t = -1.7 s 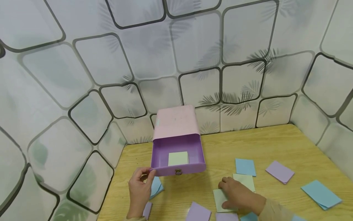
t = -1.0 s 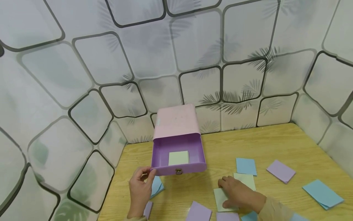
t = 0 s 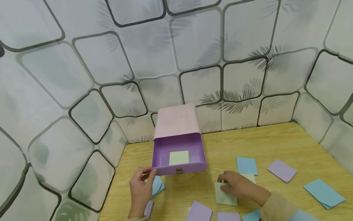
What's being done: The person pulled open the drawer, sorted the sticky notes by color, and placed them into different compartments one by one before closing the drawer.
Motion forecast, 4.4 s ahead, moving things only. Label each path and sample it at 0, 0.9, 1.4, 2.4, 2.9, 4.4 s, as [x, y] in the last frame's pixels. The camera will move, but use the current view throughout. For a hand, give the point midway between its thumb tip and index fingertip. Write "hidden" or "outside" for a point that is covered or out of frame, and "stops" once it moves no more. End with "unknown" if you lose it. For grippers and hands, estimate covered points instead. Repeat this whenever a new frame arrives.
pale green sticky note pad: [226, 194] [227, 171] [227, 153] [197, 141] [182, 146] [179, 155]
right hand: [219, 186] [223, 159] [230, 143] [204, 134] [187, 139] [183, 150]

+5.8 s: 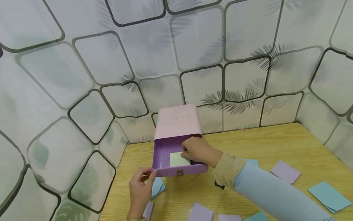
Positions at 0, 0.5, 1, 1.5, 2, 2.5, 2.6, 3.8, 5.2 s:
pale green sticky note pad: [244, 188] [244, 188] [244, 188] [244, 188] [244, 188] [246, 187] [244, 187] [225, 184] [226, 184]
right hand: [184, 155] [185, 154] [209, 143] [243, 160] [245, 180] [249, 190] [248, 190] [228, 188] [227, 179]

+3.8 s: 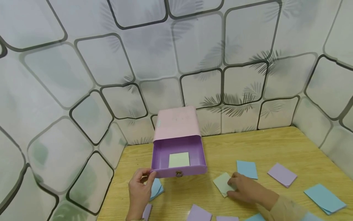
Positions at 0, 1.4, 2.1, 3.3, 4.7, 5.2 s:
pale green sticky note pad: [224, 184] [224, 184] [224, 184] [229, 178] [215, 144] [194, 145]
right hand: [226, 189] [226, 181] [226, 180] [229, 170] [219, 136] [198, 136]

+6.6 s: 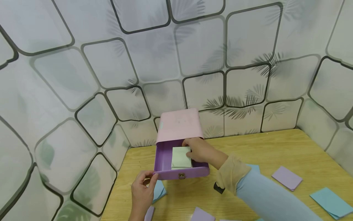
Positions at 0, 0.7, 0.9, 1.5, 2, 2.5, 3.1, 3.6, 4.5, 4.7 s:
purple plastic drawer: [181, 160] [181, 161] [181, 161] [181, 160] [181, 160] [181, 160] [182, 158] [181, 156] [181, 146] [181, 145]
left hand: [157, 173] [157, 173] [157, 173] [156, 173] [151, 172] [157, 176] [155, 175] [156, 170] [157, 152] [157, 151]
right hand: [184, 150] [184, 156] [184, 158] [185, 155] [207, 156] [210, 173] [210, 171] [209, 164] [207, 148] [205, 147]

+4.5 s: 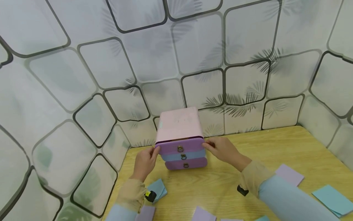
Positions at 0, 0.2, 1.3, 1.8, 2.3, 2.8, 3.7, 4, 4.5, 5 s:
left hand: [157, 152] [156, 151] [158, 148] [161, 138] [178, 133] stops
right hand: [206, 148] [204, 146] [203, 144] [200, 157] [187, 161] [184, 161] [183, 161] [183, 162] [183, 170] [182, 180]

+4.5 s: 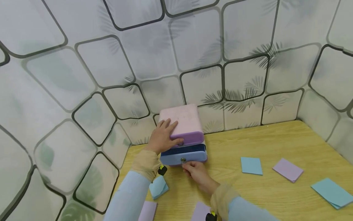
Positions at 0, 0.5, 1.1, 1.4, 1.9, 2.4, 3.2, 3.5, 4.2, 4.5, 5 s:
blue plastic drawer: [184, 155] [184, 160] [184, 164] [184, 165] stops
left hand: [180, 130] [180, 130] [180, 131] [180, 131] [180, 131] [180, 131] [150, 154] [154, 175] [157, 187] [156, 188] [154, 184]
right hand: [183, 166] [182, 176] [183, 184] [184, 187] [185, 190] [186, 190] [203, 191] [211, 183] [209, 180] stops

